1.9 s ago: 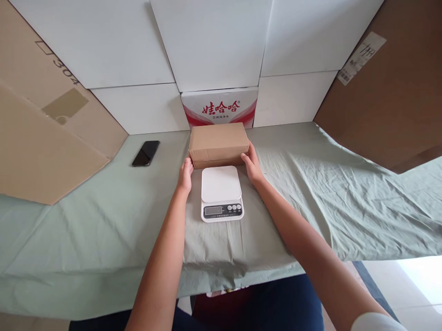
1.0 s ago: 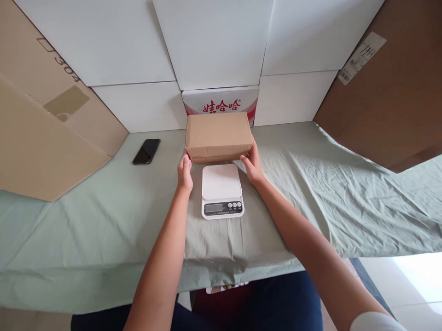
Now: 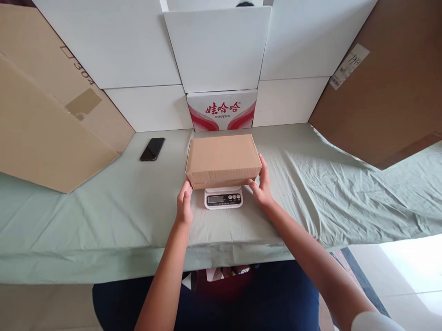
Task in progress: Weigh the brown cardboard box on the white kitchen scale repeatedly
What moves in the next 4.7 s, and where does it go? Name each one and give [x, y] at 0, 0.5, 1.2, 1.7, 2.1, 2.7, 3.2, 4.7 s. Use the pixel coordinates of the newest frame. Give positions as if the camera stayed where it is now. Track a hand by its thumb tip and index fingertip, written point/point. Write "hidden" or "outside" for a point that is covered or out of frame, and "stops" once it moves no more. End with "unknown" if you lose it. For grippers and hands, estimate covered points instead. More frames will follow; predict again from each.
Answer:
brown cardboard box: [223, 161] [224, 162] [221, 133] [221, 141] [221, 141] [220, 142] [220, 141] [223, 161]
left hand: [186, 190]/[192, 172] [171, 189]/[182, 169] [189, 153]/[195, 144] [191, 151]/[198, 147] [186, 150]/[193, 147] [190, 149]/[197, 147] [190, 150]/[198, 148] [185, 191]/[190, 174]
right hand: [249, 179]/[259, 155] [269, 166]/[274, 150] [247, 147]/[252, 129] [243, 146]/[245, 134] [247, 145]/[251, 132] [243, 146]/[246, 133] [243, 146]/[245, 133] [249, 179]/[256, 155]

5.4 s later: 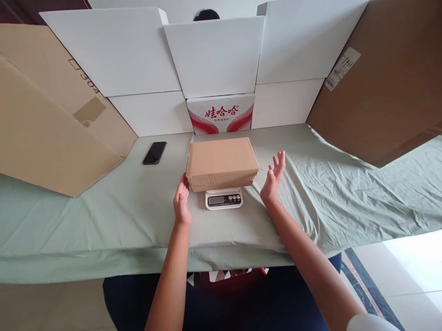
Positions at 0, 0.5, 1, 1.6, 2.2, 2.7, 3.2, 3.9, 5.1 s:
brown cardboard box: [222, 164] [222, 164] [222, 163] [222, 134] [219, 145] [220, 144] [219, 138] [219, 164] [220, 164]
left hand: [181, 192]/[184, 174] [179, 192]/[183, 174] [183, 193]/[188, 175] [193, 156]/[198, 149] [186, 153]/[193, 148] [190, 153]/[198, 151] [192, 162]/[196, 153] [186, 194]/[190, 175] [181, 192]/[185, 174]
right hand: [269, 170]/[282, 152] [267, 169]/[277, 152] [258, 174]/[261, 154] [250, 148]/[252, 132] [246, 147]/[252, 135] [240, 151]/[244, 137] [243, 156]/[254, 134] [244, 180]/[251, 159] [252, 176]/[257, 157]

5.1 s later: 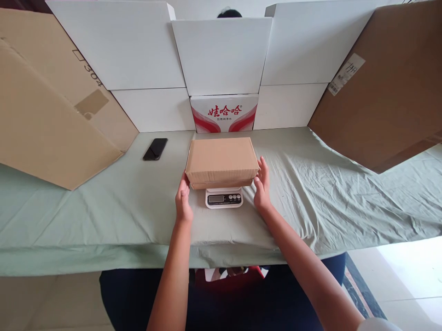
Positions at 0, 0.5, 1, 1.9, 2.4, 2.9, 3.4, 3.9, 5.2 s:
brown cardboard box: [222, 163] [222, 149] [222, 143] stops
left hand: [182, 190]/[186, 171] [186, 175]/[191, 158] [195, 155]/[200, 150] [174, 153]/[182, 147] [177, 152]/[186, 146] [187, 151]/[193, 150] [194, 152]/[198, 150] [195, 152]/[199, 150] [174, 153]/[177, 168]
right hand: [254, 176]/[260, 157] [250, 166]/[258, 144] [241, 151]/[247, 137] [253, 149]/[260, 139] [252, 150]/[255, 140] [250, 150]/[252, 141] [245, 151]/[246, 140] [243, 153]/[247, 140] [252, 146]/[255, 158]

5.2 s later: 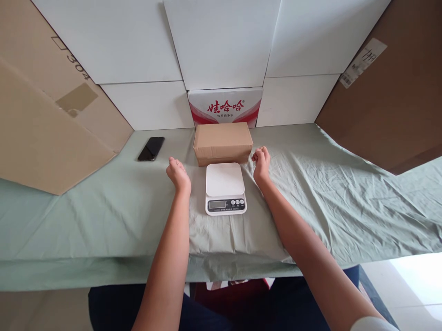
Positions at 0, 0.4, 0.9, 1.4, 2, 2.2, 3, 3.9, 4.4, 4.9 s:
brown cardboard box: [222, 143] [222, 143] [222, 143] [222, 143] [223, 143] [224, 143] [227, 164] stops
left hand: [170, 154]/[174, 170] [169, 154]/[174, 170] [163, 155]/[170, 170] [167, 153]/[179, 162] [181, 152]/[195, 151] [187, 152]/[196, 150] [185, 198]/[188, 179] [169, 191]/[175, 179] [172, 187]/[180, 182] [179, 187]/[186, 182]
right hand: [256, 145]/[260, 158] [257, 146]/[260, 158] [256, 144]/[260, 156] [263, 144]/[264, 154] [249, 150]/[246, 142] [245, 154]/[246, 140] [248, 186]/[265, 159] [265, 176]/[282, 156] [274, 171]/[271, 157] [271, 173]/[267, 159]

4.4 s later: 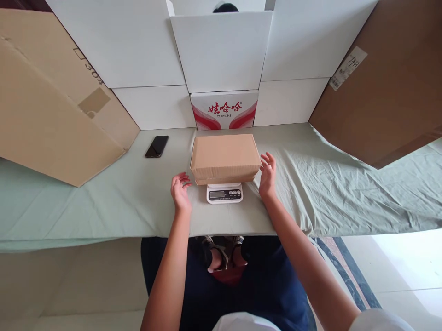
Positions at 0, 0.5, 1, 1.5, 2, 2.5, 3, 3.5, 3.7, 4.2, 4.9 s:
brown cardboard box: [225, 159] [225, 159] [224, 158] [226, 160] [225, 159] [221, 134] [221, 141] [220, 141] [221, 139] [223, 155] [223, 158]
left hand: [178, 179]/[184, 175] [184, 179]/[190, 175] [188, 180]/[191, 170] [193, 182]/[199, 172] [193, 184]/[195, 170] [196, 145]/[200, 141] [190, 149]/[192, 145] [196, 150]/[201, 147] [196, 149]/[199, 143] [188, 187]/[191, 169] [188, 187]/[192, 171]
right hand: [267, 164]/[265, 153] [263, 167]/[261, 155] [263, 166]/[260, 155] [259, 168]/[255, 155] [257, 170]/[254, 155] [243, 140]/[249, 126] [248, 143]/[255, 131] [241, 146]/[245, 134] [243, 144]/[247, 129] [250, 179]/[258, 153] [251, 176]/[256, 154]

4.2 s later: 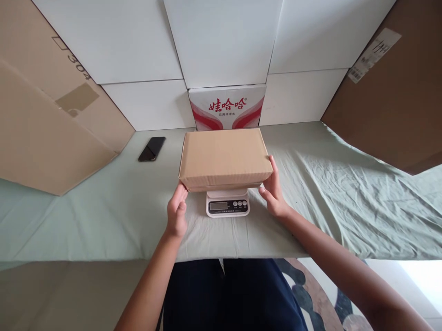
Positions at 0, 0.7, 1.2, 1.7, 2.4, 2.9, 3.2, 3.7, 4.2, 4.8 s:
brown cardboard box: [225, 159] [225, 164] [225, 163] [224, 134] [223, 142] [223, 142] [223, 142] [220, 140] [226, 163] [226, 163]
left hand: [182, 200]/[187, 177] [183, 199]/[188, 179] [182, 199]/[188, 178] [193, 150]/[198, 142] [173, 150]/[175, 144] [190, 152]/[195, 147] [195, 154]/[201, 150] [182, 175]/[183, 155] [185, 202]/[188, 180] [182, 201]/[186, 178]
right hand: [259, 190]/[268, 157] [260, 186]/[266, 158] [263, 184]/[269, 156] [254, 144]/[257, 124] [268, 142]/[278, 131] [253, 148]/[256, 133] [247, 151]/[252, 134] [256, 170]/[263, 139] [263, 188]/[267, 160] [265, 188]/[273, 159]

